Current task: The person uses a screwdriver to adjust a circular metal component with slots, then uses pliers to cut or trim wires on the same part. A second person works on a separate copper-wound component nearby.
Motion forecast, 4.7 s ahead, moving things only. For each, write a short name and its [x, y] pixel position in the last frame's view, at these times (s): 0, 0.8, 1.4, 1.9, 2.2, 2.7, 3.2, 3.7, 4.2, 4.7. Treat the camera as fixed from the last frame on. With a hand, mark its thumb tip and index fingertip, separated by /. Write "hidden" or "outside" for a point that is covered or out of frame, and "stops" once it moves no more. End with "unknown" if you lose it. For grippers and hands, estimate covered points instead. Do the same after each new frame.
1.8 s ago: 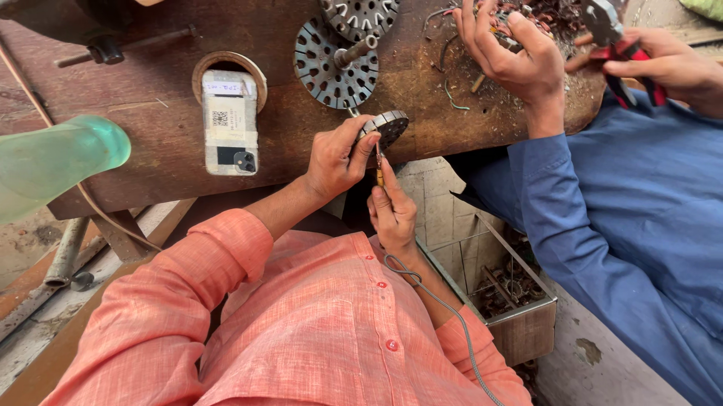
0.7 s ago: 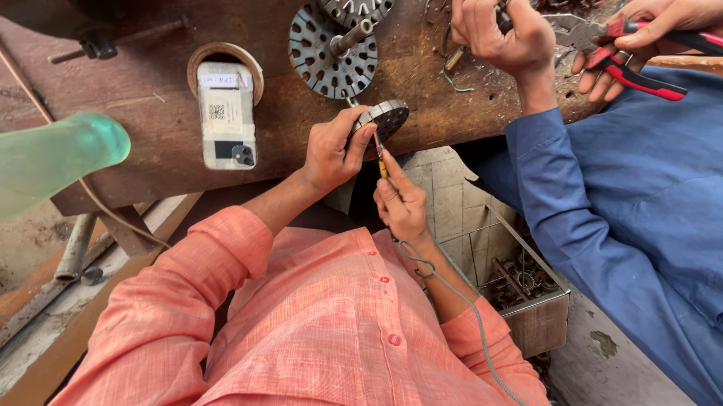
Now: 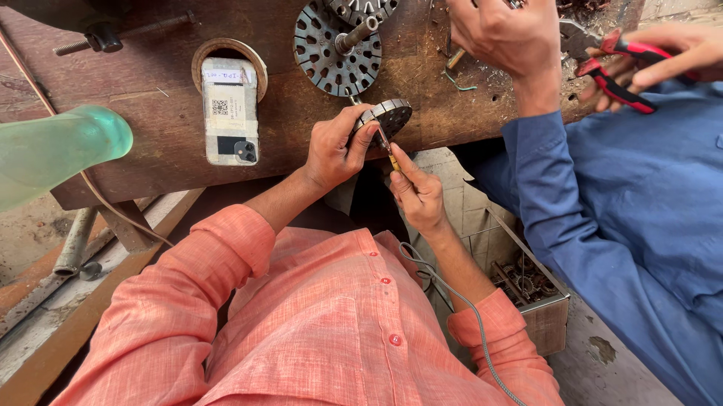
right hand: [393, 176]/[394, 146] [389, 179]/[389, 150] [390, 174]/[391, 146] [394, 172]/[393, 146] [399, 170]/[393, 143] [400, 172]/[391, 142] [384, 182]/[384, 149] stops

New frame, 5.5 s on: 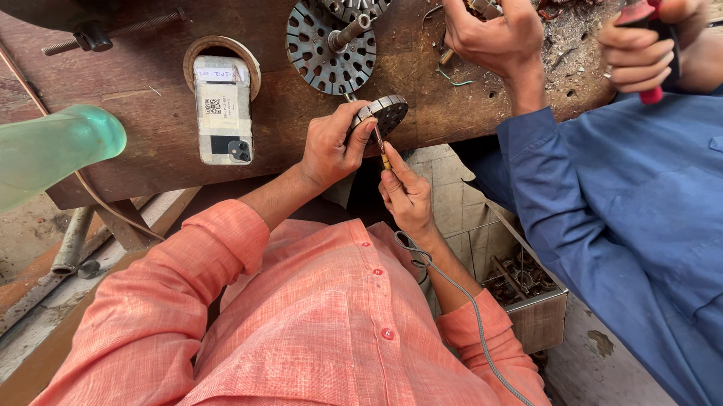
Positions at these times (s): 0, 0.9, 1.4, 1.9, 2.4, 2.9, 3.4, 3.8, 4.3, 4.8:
slotted round metal stator core: [381, 115] [374, 115] [373, 111] [376, 115] [375, 117] [367, 115] [365, 109] [361, 108] [368, 107] [372, 110]
left hand: [374, 122]/[370, 107] [367, 117]/[361, 103] [367, 117]/[361, 102] [368, 120]/[364, 106] [367, 121]/[364, 108] [362, 115]/[358, 103] [357, 115]/[353, 96] [354, 114]/[351, 100] [362, 114]/[361, 99] [364, 114]/[363, 100]
right hand: [385, 175]/[386, 146] [384, 174]/[383, 143] [381, 172]/[380, 141] [391, 163]/[389, 137] [397, 164]/[391, 136] [385, 165]/[383, 134] [381, 169]/[381, 140] [379, 166]/[380, 137] [382, 161]/[383, 132] [389, 157]/[386, 131]

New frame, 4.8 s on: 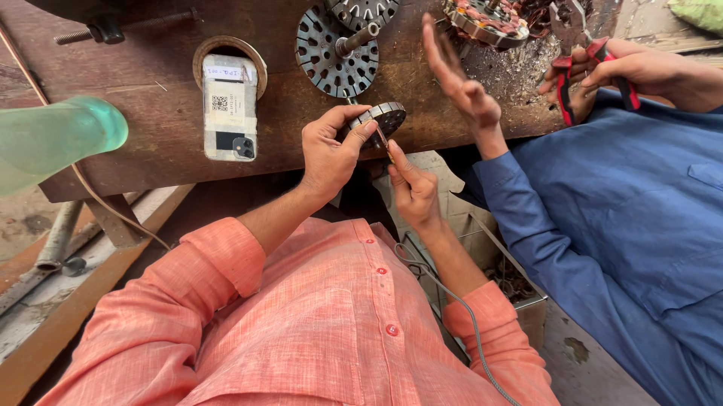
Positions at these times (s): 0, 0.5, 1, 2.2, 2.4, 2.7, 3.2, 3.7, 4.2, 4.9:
slotted round metal stator core: [378, 121] [365, 119] [363, 115] [366, 111] [368, 111] [362, 114] [362, 110] [359, 105] [369, 110] [371, 112]
yellow-handled screwdriver-like tool: [390, 155] [396, 170] [396, 160] [385, 156] [373, 161] [384, 154] [394, 138] [395, 134] [384, 167] [375, 151]
left hand: [371, 125]/[370, 111] [364, 117]/[358, 101] [363, 119]/[361, 109] [364, 116]/[360, 104] [365, 116]/[361, 104] [362, 115]/[357, 104] [360, 111]/[354, 98] [355, 110]/[349, 98] [358, 117]/[358, 103] [357, 116]/[358, 98]
right hand: [392, 167]/[392, 142] [398, 185]/[398, 153] [397, 181]/[391, 145] [388, 178]/[384, 138] [376, 175]/[368, 135] [387, 177]/[384, 136] [394, 154]/[402, 108] [391, 152]/[400, 110] [382, 183]/[385, 151] [375, 168]/[377, 136]

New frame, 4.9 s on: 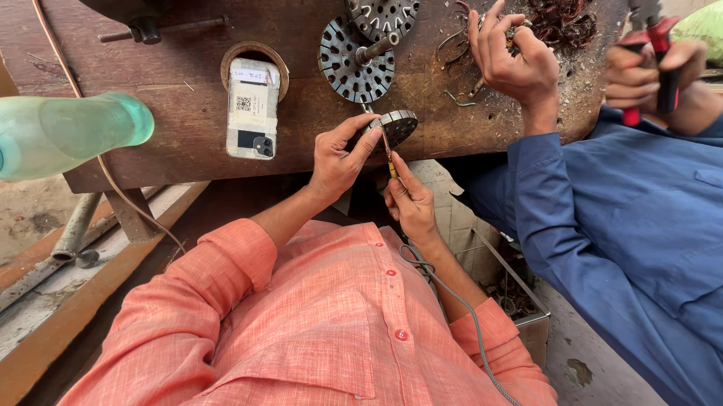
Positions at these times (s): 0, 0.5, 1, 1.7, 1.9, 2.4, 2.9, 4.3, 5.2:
slotted round metal stator core: [390, 129] [387, 127] [384, 126] [382, 125] [382, 125] [378, 123] [371, 131] [381, 117] [379, 120]
yellow-handled screwdriver-like tool: [392, 168] [387, 168] [381, 168] [387, 152] [382, 158] [387, 148] [408, 168] [384, 155] [396, 142]
left hand: [377, 132]/[378, 117] [374, 133]/[375, 115] [371, 130]/[374, 112] [369, 125]/[371, 106] [371, 124]/[372, 107] [369, 122]/[370, 104] [355, 121]/[365, 112] [371, 121]/[371, 106] [373, 119]/[372, 105]
right hand: [392, 183]/[394, 154] [384, 183]/[389, 155] [382, 182]/[383, 153] [391, 168]/[390, 145] [384, 171]/[384, 145] [394, 163]/[391, 141] [412, 183]/[412, 159] [384, 169]/[385, 141] [401, 158]/[398, 135]

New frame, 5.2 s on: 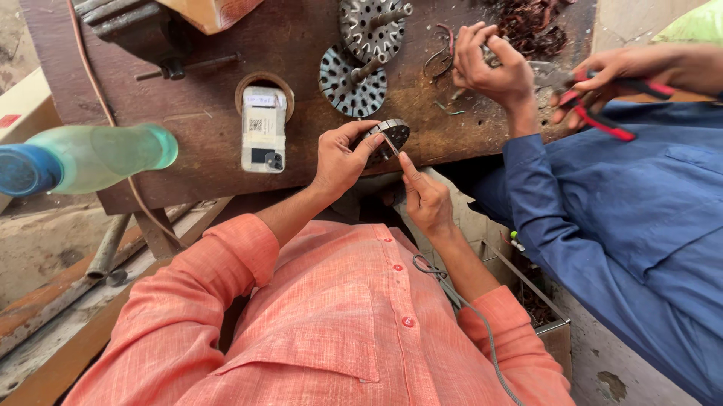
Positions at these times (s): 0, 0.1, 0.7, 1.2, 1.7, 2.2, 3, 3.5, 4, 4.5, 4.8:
slotted round metal stator core: [385, 139] [384, 137] [386, 132] [382, 137] [386, 131] [394, 124] [393, 127] [390, 126] [389, 128] stops
yellow-handled screwdriver-like tool: [401, 161] [401, 171] [407, 163] [408, 163] [428, 137] [410, 175] [399, 163] [394, 163] [391, 165] [396, 152] [392, 153]
left hand: [379, 137]/[380, 124] [383, 136]/[380, 124] [387, 135]/[385, 123] [386, 139]/[385, 126] [382, 136]/[382, 124] [385, 133]/[386, 117] [381, 133]/[382, 116] [379, 131]/[381, 115] [377, 132]/[377, 116] [371, 131]/[372, 116] [365, 133]/[366, 118]
right hand: [405, 177]/[403, 154] [401, 185]/[401, 158] [408, 181]/[407, 145] [411, 176]/[415, 141] [422, 159]/[432, 123] [408, 191]/[412, 160] [400, 178]/[400, 153] [396, 179]/[396, 153] [392, 180]/[391, 154] [403, 170]/[397, 146] [403, 176]/[397, 150]

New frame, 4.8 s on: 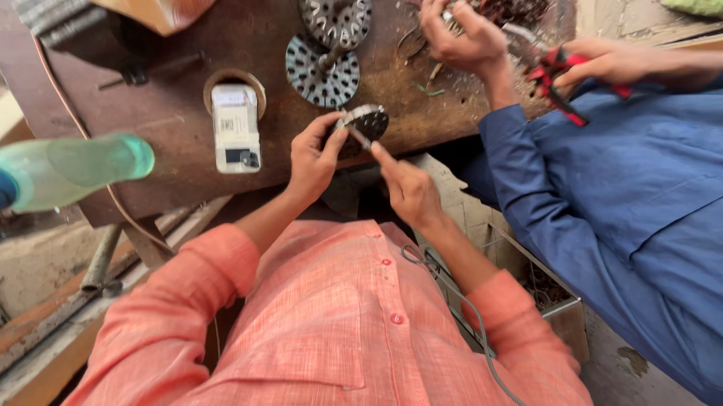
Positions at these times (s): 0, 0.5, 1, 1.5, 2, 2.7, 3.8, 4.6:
slotted round metal stator core: [364, 124] [354, 137] [355, 131] [366, 118] [364, 116] [356, 123] [368, 141] [369, 126]
yellow-handled screwdriver-like tool: [374, 150] [398, 187] [401, 182] [397, 174] [395, 176] [403, 172] [396, 170] [380, 173]
left hand: [345, 131]/[345, 116] [352, 136]/[350, 121] [345, 139]/[340, 116] [350, 128]/[347, 115] [372, 111]/[363, 99] [358, 123]/[351, 114] [372, 151]/[370, 134] [363, 133]/[364, 117]
right hand: [388, 172]/[378, 146] [406, 203]/[401, 178] [404, 194]/[400, 169] [398, 188]/[397, 162] [396, 188]/[396, 163] [400, 185]/[409, 157] [395, 185]/[398, 149] [383, 190]/[383, 159]

